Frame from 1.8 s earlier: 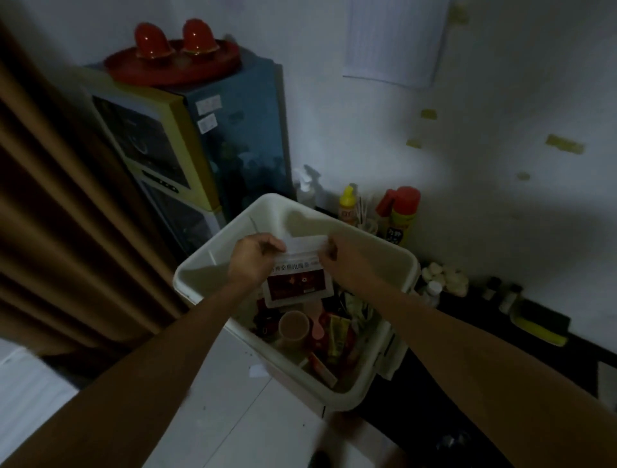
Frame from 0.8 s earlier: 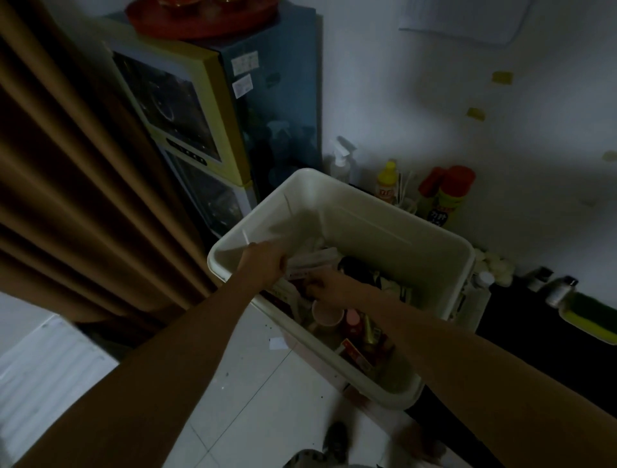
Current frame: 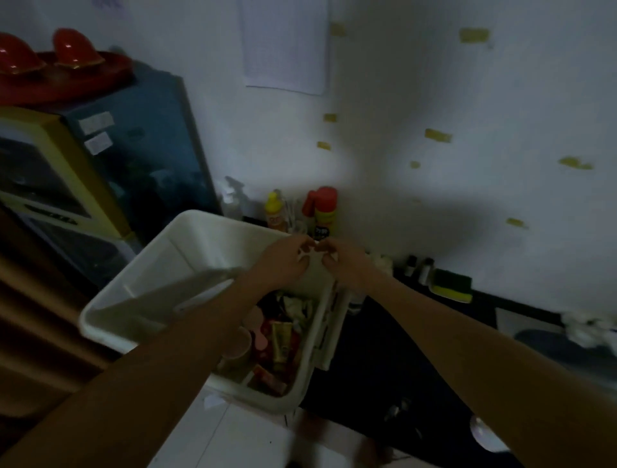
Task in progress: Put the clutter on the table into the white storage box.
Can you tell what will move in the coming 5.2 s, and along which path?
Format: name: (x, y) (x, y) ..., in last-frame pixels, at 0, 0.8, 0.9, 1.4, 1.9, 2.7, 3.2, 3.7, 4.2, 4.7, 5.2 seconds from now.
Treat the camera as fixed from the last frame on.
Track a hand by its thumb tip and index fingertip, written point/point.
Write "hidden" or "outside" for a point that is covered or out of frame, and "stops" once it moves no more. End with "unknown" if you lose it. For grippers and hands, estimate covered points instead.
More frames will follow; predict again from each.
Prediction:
small clear bottle with white cap: (356, 304) (356, 304) (356, 304) (362, 291) (366, 301) (396, 213) (314, 219) (240, 252) (219, 265) (214, 274) (203, 275)
left hand: (307, 256)/(313, 245) (390, 294)/(392, 297) (387, 299)/(382, 298) (362, 302)/(353, 288) (379, 303)/(382, 300) (418, 234)/(401, 215) (327, 241)/(309, 220) (243, 263)/(227, 238) (218, 266)/(206, 248) (210, 273)/(201, 260) (200, 265)/(198, 264)
right hand: (326, 256)/(318, 248) (395, 289)/(387, 276) (394, 292)/(385, 282) (368, 292)/(363, 268) (375, 297)/(369, 290) (409, 206)/(405, 194) (329, 212)/(324, 200) (242, 253)/(238, 239) (218, 269)/(211, 249) (199, 260)/(203, 254) (198, 265)/(198, 265)

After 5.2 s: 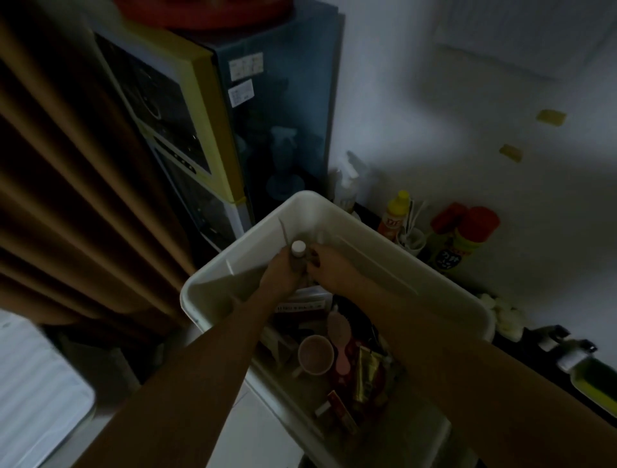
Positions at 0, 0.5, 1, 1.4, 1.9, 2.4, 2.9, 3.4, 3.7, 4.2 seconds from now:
small clear bottle with white cap: (298, 261) (303, 250) stops
left hand: (306, 262)/(303, 256) (331, 275)/(323, 266) (452, 324)/(442, 290) (613, 409)/(594, 359) outside outside outside outside outside outside/(596, 348)
right hand: (306, 263)/(304, 262) (333, 283)/(329, 264) (470, 330)/(457, 305) outside/(609, 383) outside outside outside outside outside outside

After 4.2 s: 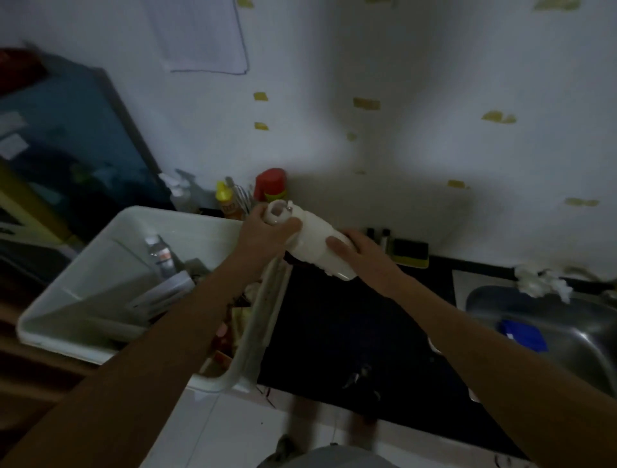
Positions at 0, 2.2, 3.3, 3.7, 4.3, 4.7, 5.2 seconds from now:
large white water bottle: (311, 239) (214, 292) stops
left hand: (296, 218)/(286, 209) (198, 277)/(188, 282) (225, 269)/(217, 254) (297, 250)/(291, 224) (423, 316)/(419, 288) (440, 340)/(434, 312) (443, 350)/(441, 328)
right hand: (330, 239)/(329, 237) (214, 301)/(229, 286) (225, 276)/(223, 263) (302, 249)/(305, 223) (428, 315)/(427, 300) (446, 351)/(450, 325) (443, 355)/(448, 318)

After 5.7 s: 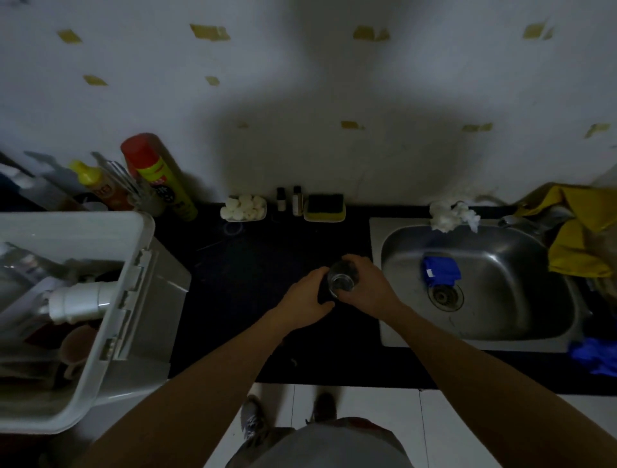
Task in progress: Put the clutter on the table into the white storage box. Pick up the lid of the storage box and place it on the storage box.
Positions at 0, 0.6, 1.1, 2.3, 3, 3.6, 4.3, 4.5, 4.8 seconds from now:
clear drinking glass: (342, 277) (242, 223) (75, 210) (47, 264) (60, 279) (42, 284) hidden hidden hidden
left hand: (333, 303)/(333, 272) (248, 239)/(232, 203) (74, 233)/(48, 199) (15, 298)/(20, 302) (27, 292)/(35, 286) (6, 295)/(26, 280) outside outside outside
right hand: (332, 293)/(342, 257) (224, 240)/(237, 203) (34, 234)/(51, 192) (28, 279)/(38, 252) (32, 289)/(55, 268) (19, 292)/(39, 274) outside outside outside

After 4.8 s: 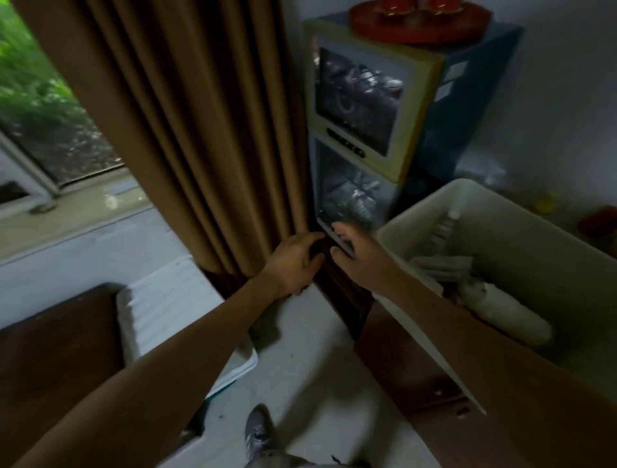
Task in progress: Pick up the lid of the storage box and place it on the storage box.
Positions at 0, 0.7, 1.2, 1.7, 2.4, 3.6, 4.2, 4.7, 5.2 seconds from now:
white ribbed box lid: (174, 314) (174, 314) (174, 314) (176, 316) (182, 313) (347, 287) (453, 296) (491, 293) (490, 295)
left hand: (320, 256)/(323, 238) (171, 304)/(170, 294) (190, 328)/(186, 316) (201, 339)/(196, 325) (198, 303)/(193, 294) (385, 238)/(387, 210) (500, 250)/(510, 227) (538, 248)/(541, 225) (550, 257)/(547, 234)
right hand: (334, 247)/(334, 224) (179, 298)/(186, 285) (198, 319)/(211, 303) (218, 310)/(229, 310) (227, 282)/(233, 285) (462, 220)/(459, 237) (607, 260)/(603, 277) outside outside

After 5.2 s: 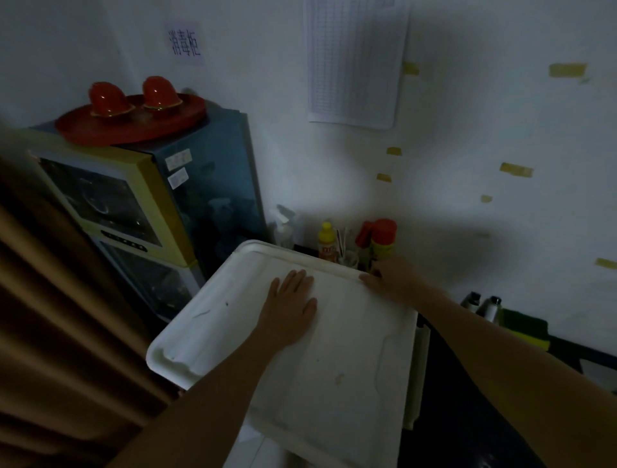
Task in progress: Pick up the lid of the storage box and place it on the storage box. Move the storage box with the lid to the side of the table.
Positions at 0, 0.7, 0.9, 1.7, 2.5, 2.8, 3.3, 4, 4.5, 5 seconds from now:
white ribbed box lid: (294, 347) (291, 351) (290, 348) (280, 339) (261, 343) (266, 343) (270, 338) (282, 337) (274, 334) (265, 343)
white plastic storage box: (415, 381) (415, 381) (415, 381) (415, 381) (415, 381) (415, 381) (415, 381) (415, 381) (293, 417) (288, 422)
left hand: (313, 297)/(309, 274) (309, 293)/(304, 271) (309, 294)/(305, 271) (343, 318)/(345, 296) (342, 389)/(350, 358) (354, 384)/(359, 354) (349, 365)/(359, 345) (285, 306)/(285, 304) (234, 280)/(217, 260) (230, 275)/(216, 269)
right hand: (362, 276)/(378, 284) (364, 274)/(366, 274) (364, 272)/(367, 274) (372, 308)/(377, 281) (375, 389)/(407, 339) (359, 384)/(391, 345) (352, 377)/(374, 345) (370, 345)/(403, 319) (360, 328)/(399, 324) (366, 331)/(391, 337)

